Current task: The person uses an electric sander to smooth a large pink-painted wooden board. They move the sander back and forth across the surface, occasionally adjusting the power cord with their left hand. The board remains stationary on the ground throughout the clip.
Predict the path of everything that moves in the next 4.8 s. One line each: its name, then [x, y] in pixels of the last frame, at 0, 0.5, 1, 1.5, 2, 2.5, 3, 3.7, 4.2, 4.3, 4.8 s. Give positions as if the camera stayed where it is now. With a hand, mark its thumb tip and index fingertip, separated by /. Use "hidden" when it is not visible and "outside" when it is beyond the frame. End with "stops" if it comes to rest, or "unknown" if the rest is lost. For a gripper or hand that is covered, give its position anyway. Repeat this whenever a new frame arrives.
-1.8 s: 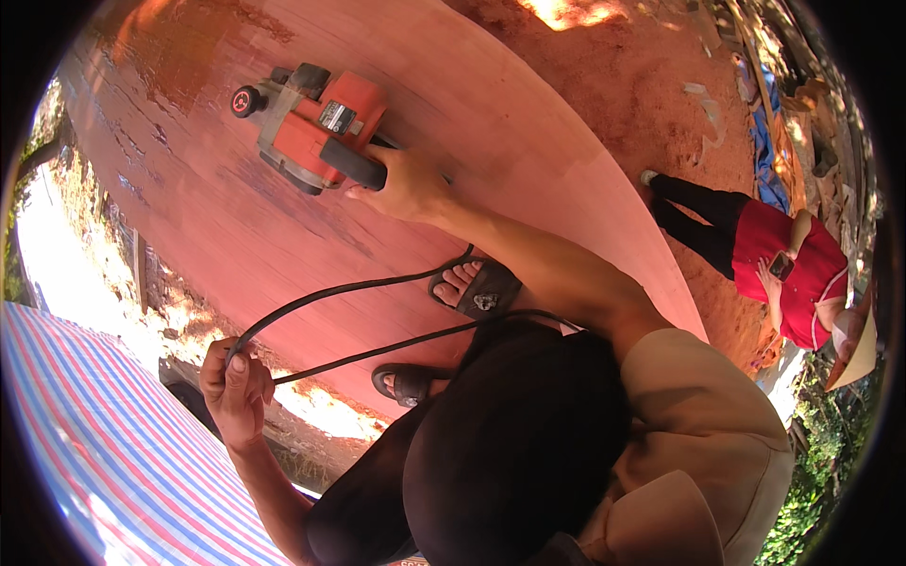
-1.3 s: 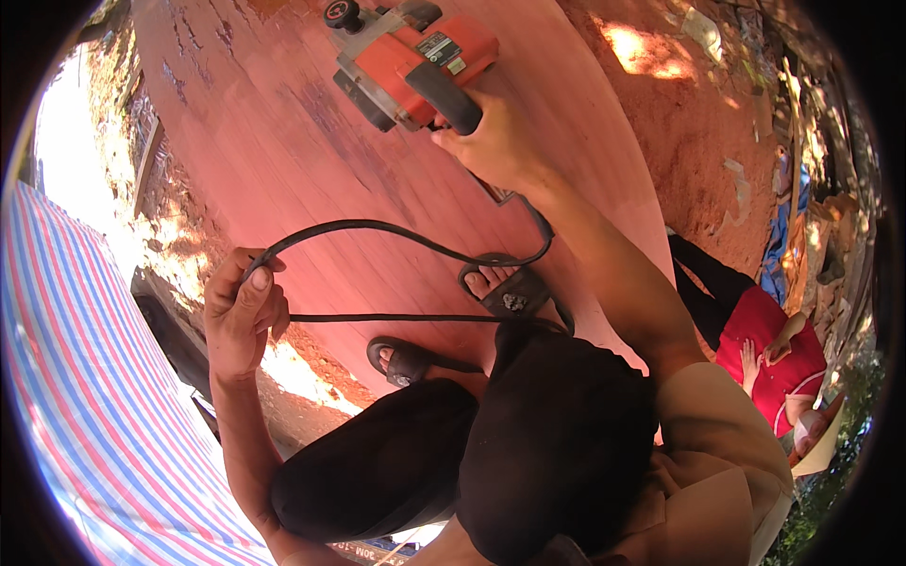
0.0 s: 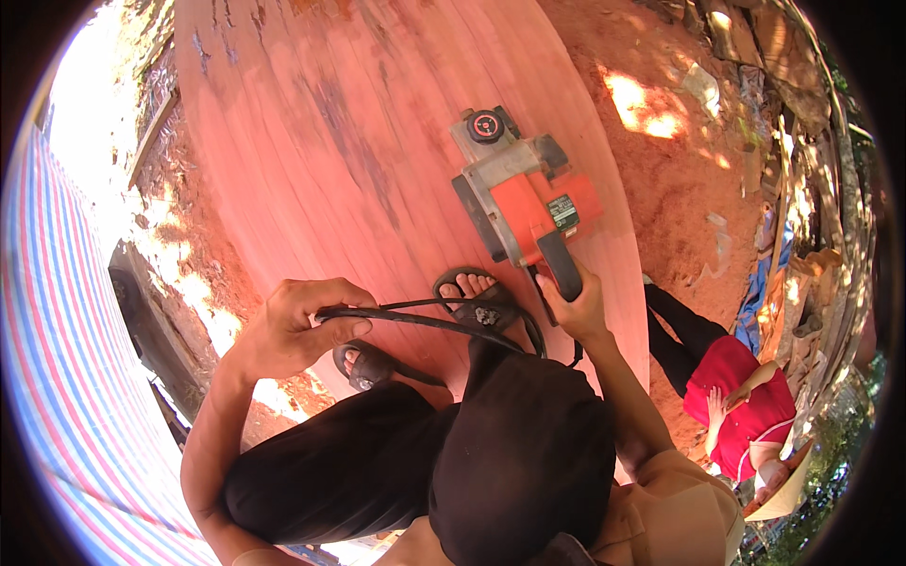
orange and grey electric planer: [521, 198] [470, 82] outside [470, 55] [462, 96] [397, 28] [462, 134] [370, 13] [415, 38] [469, 94] [512, 114]
black power cord: [371, 313] [354, 240] [331, 179] [373, 215] [387, 256] [342, 190] [363, 248] [351, 234] [297, 148] [325, 179] [402, 132]
left hand: [369, 328]/[367, 313] [317, 258]/[322, 256] [293, 219]/[300, 223] [323, 230]/[322, 234] [365, 266]/[367, 268] [319, 226]/[318, 242] [341, 262]/[342, 269] [325, 270]/[329, 272] [271, 178]/[283, 197] [298, 195]/[301, 206] [388, 137]/[385, 166]
right hand: [540, 278]/[548, 273] [489, 149]/[491, 141] outside [484, 122]/[484, 114] [486, 171]/[486, 158] outside [499, 211]/[499, 202] [380, 52]/[384, 51] [445, 88]/[446, 86] [509, 164]/[508, 155] [539, 186]/[540, 182]

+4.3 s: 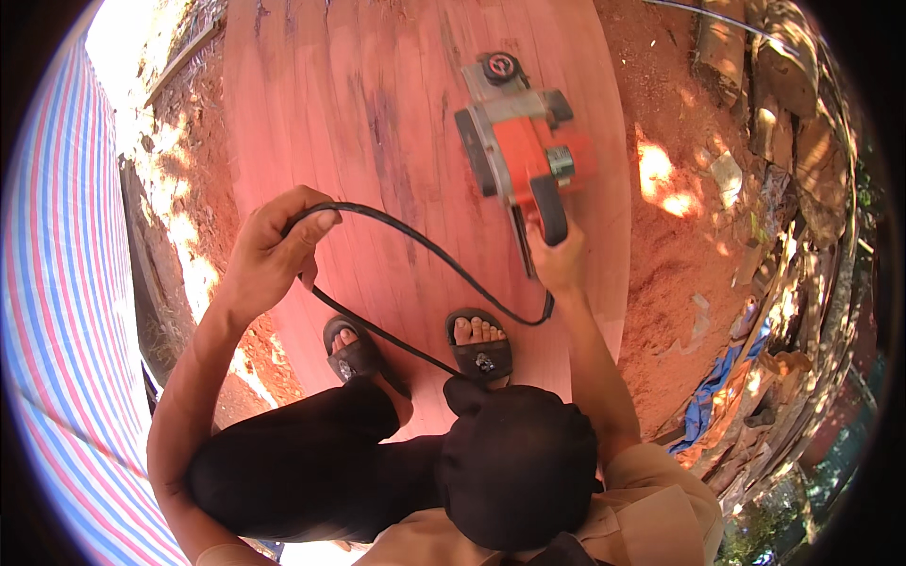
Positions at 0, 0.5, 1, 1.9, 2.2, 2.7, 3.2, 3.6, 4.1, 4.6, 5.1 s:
orange and grey electric planer: [517, 146] [549, 175] [530, 24] [506, 155] [450, 50] [470, 181] [440, 177] [389, 56] [428, 121] [405, 147] [412, 158]
black power cord: [361, 209] [448, 181] [322, 210] [273, 233] [252, 269] [292, 214] [284, 255] [226, 159] [243, 156] [172, 251] [221, 219]
left hand: [331, 221]/[329, 229] [434, 183]/[421, 207] [287, 52]/[264, 67] [225, 242]/[209, 249] [189, 176]/[187, 193] [262, 233]/[259, 226] [254, 285]/[252, 283] [206, 199]/[208, 196] [212, 172]/[213, 165] [108, 266]/[114, 253] [130, 226]/[133, 223]
right hand: [532, 226]/[534, 217] [552, 252]/[554, 248] [520, 43]/[520, 41] [522, 232]/[523, 226] [450, 88]/[453, 80] [502, 264]/[503, 255] [476, 250]/[475, 237] [390, 80]/[393, 74] [467, 186]/[469, 184] [413, 217]/[417, 209] [431, 204]/[439, 206]

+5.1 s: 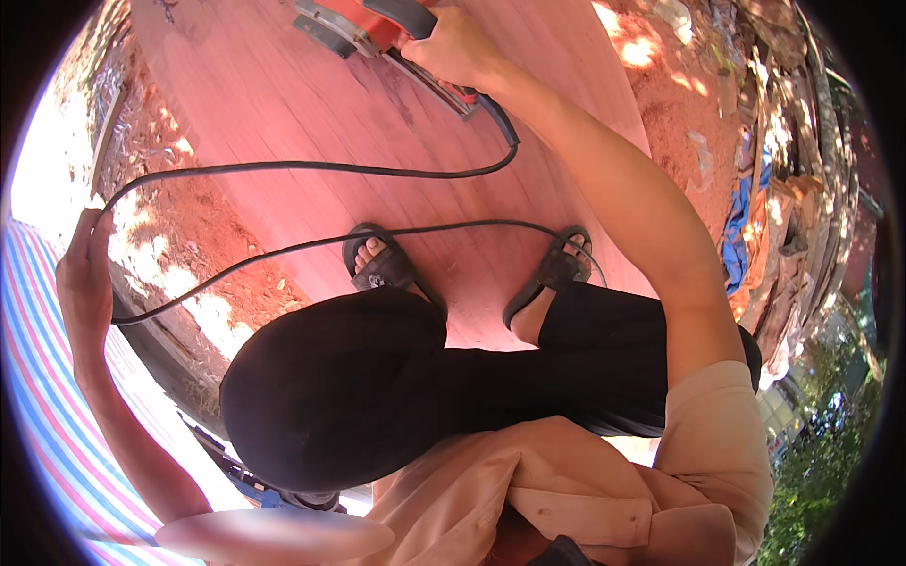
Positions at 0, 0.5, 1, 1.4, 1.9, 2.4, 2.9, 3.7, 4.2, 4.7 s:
orange and grey electric planer: [371, 20] [369, 9] [376, 31] [452, 129] [366, 28] [453, 105] [401, 58] [427, 104] outside [396, 40]
black power cord: [191, 171] [246, 182] [215, 216] [278, 340] [214, 205] [274, 211] [305, 194] [276, 172] [281, 193] [288, 183]
left hand: [97, 221]/[101, 224] [194, 164]/[188, 172] [167, 225]/[164, 230] [241, 365]/[222, 364] [187, 248]/[180, 255] [230, 202]/[219, 213] [272, 175]/[255, 149] [242, 132]/[242, 135] [255, 135]/[253, 138] [253, 135]/[248, 137]
right hand: [408, 52]/[415, 56] [404, 73]/[407, 70] [403, 105]/[402, 96] [484, 213]/[484, 198] [396, 88]/[397, 77] [480, 188]/[481, 181] [433, 131]/[433, 124] [454, 185]/[454, 176] [345, 39]/[344, 34] [433, 112]/[432, 109]

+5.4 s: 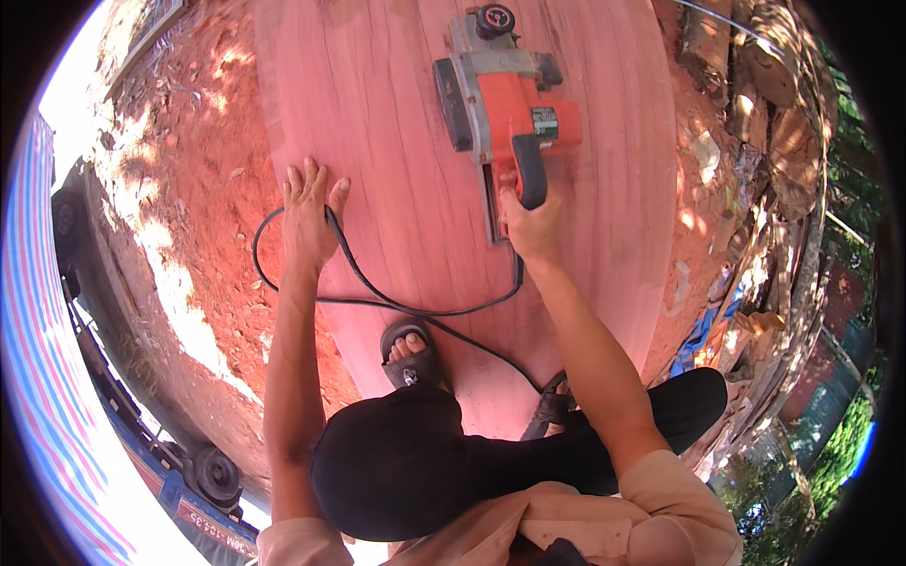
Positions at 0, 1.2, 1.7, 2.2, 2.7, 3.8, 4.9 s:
orange and grey electric planer: [507, 106] [474, 49] outside [508, 91] outside [604, 247] [611, 273]
black power cord: [345, 250] [316, 197] [310, 173] [331, 185] [327, 180] [586, 261] [602, 230]
left hand: [345, 181]/[319, 167] [350, 112]/[325, 100] [351, 111]/[323, 95] [345, 126]/[319, 101] [332, 122]/[313, 101] [597, 210]/[590, 196] [626, 339]/[640, 295]
right hand: [505, 190]/[505, 183] [461, 129]/[466, 123] [474, 28]/[479, 24] [505, 171]/[509, 157] outside [604, 317]/[607, 306] [610, 344]/[616, 327]

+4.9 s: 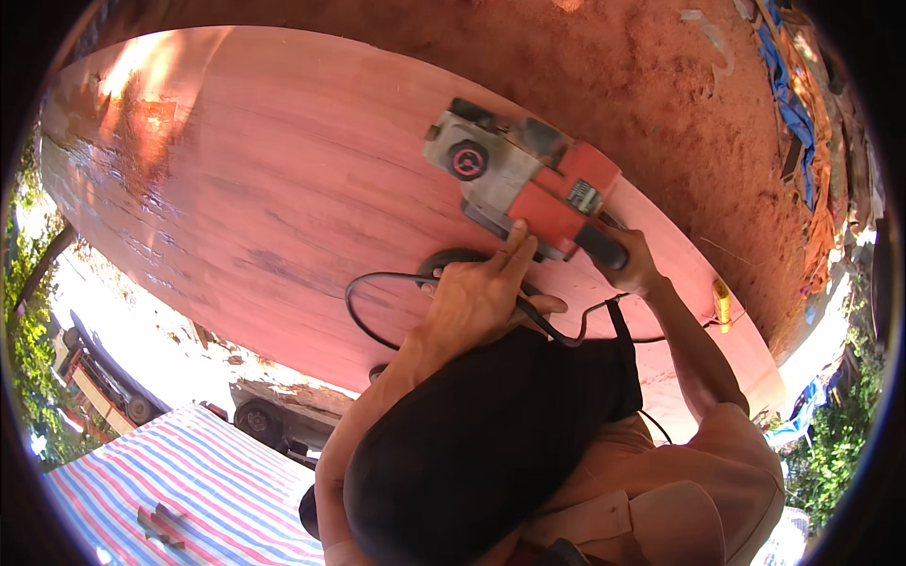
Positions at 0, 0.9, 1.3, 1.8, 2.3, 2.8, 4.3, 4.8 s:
orange and grey electric planer: [527, 184] [308, 78] [576, 178] [537, 151] [278, 69] [567, 166] [377, 48] [268, 49]
black power cord: [371, 276] [341, 133] [382, 260] [372, 250] [301, 123] [375, 241] [382, 88] [290, 185]
left hand: [536, 295]/[520, 230] [285, 118]/[283, 109] [584, 309]/[569, 243] [535, 257]/[520, 203] [239, 112]/[241, 109] [536, 250]/[523, 182] [348, 77]/[326, 65] [253, 184]/[250, 185]
right hand: [591, 253]/[584, 231] [382, 120]/[371, 103] [626, 250]/[619, 236] [597, 227]/[590, 214] [333, 112]/[324, 100] [626, 240]/[618, 222] [444, 106]/[434, 91] [294, 47]/[301, 42]

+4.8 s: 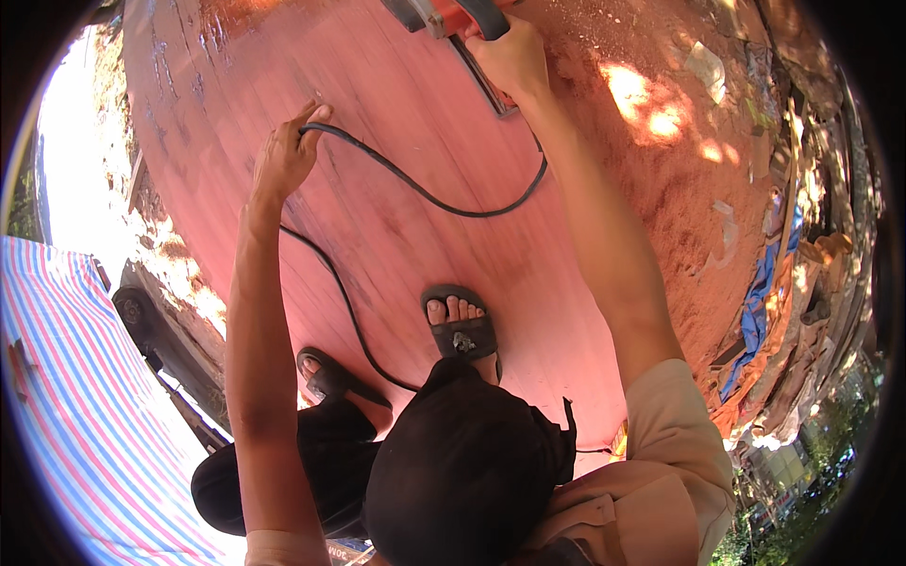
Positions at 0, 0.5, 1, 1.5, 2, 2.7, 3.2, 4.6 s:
orange and grey electric planer: [450, 14] outside [493, 94] [422, 6] outside [519, 86] outside outside
black power cord: [354, 140] [373, 168] [375, 180] [367, 190] [378, 186] [370, 195] [370, 199] [374, 188]
left hand: [329, 111]/[315, 108] [344, 147]/[318, 127] [343, 149]/[318, 125] [344, 154]/[321, 130] [351, 158]/[320, 132] [347, 162]/[314, 133] [350, 169]/[320, 140] [352, 160]/[323, 138]
right hand: [472, 36]/[476, 35] outside [528, 178]/[527, 171] [455, 64]/[454, 56] outside [557, 171]/[556, 156] outside [503, 46]/[503, 41]

